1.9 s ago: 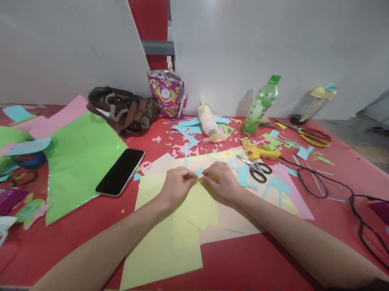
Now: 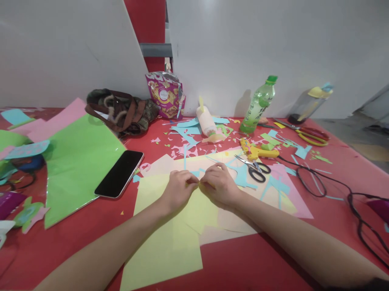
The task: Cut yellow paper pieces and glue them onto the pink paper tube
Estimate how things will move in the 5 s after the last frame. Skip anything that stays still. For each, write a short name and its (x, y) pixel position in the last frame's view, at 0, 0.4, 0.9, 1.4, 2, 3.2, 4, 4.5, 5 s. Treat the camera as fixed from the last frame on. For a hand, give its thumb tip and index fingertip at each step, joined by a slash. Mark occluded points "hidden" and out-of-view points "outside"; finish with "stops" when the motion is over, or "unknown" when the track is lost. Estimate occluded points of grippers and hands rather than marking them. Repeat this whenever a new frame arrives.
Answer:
right hand: (205, 179)/(205, 185) (203, 179)/(201, 181) (207, 177)/(204, 184) (206, 178)/(203, 184) (208, 177)/(204, 182) (204, 178)/(203, 183) (205, 178)/(203, 183) (205, 177)/(203, 181) (204, 174)/(204, 176)

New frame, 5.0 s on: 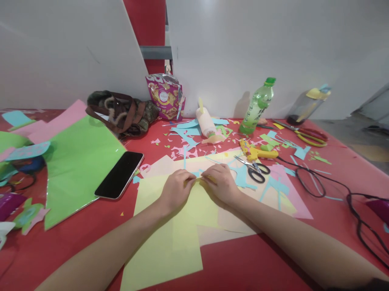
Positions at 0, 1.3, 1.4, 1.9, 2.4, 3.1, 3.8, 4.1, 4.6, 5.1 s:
right hand: (204, 175)/(203, 177) (207, 176)/(205, 181) (207, 176)/(205, 181) (207, 177)/(205, 182) stops

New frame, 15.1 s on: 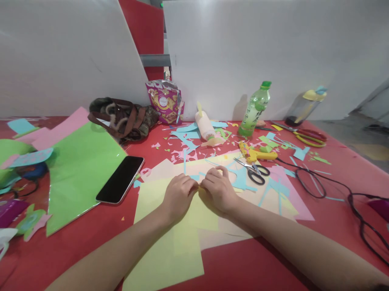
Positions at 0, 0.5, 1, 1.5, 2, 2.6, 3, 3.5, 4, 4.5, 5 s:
narrow yellow paper strip: (199, 186) (199, 183) (198, 183) (199, 183) (200, 183) (198, 182) (199, 183) (199, 183) (199, 175) (198, 178) (198, 182)
left hand: (198, 183)/(198, 189) (199, 184)/(200, 187) (198, 183)/(198, 188) (199, 183)/(199, 190) (199, 183)/(200, 184) (197, 181)/(198, 186) (197, 182)/(198, 187) (198, 183)/(199, 187) (188, 175)/(191, 178) (190, 176)/(192, 179) (196, 180)/(198, 184)
right hand: (207, 181)/(206, 189) (206, 181)/(206, 187) (204, 182)/(202, 185) (205, 183)/(204, 186) (205, 180)/(206, 184) (205, 180)/(204, 184) (206, 181)/(205, 186) (205, 181)/(205, 185) (210, 168)/(214, 173) (208, 174)/(208, 175) (207, 179)/(204, 183)

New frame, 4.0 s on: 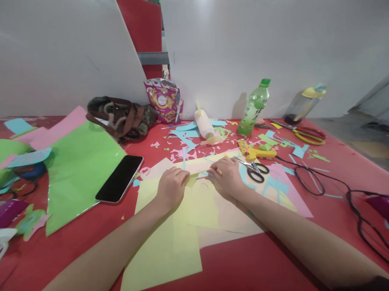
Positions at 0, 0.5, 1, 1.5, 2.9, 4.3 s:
narrow yellow paper strip: (198, 174) (197, 176) (197, 181) (199, 176) (200, 182) (198, 182)
left hand: (188, 174)/(191, 177) (190, 175)/(192, 178) (195, 179)/(197, 182) (193, 175)/(195, 176) (200, 182)/(200, 182) (198, 183)/(197, 189)
right hand: (210, 167)/(213, 172) (207, 173)/(208, 174) (207, 178)/(203, 181) (213, 172)/(209, 176) (204, 178)/(205, 183) (204, 182)/(204, 186)

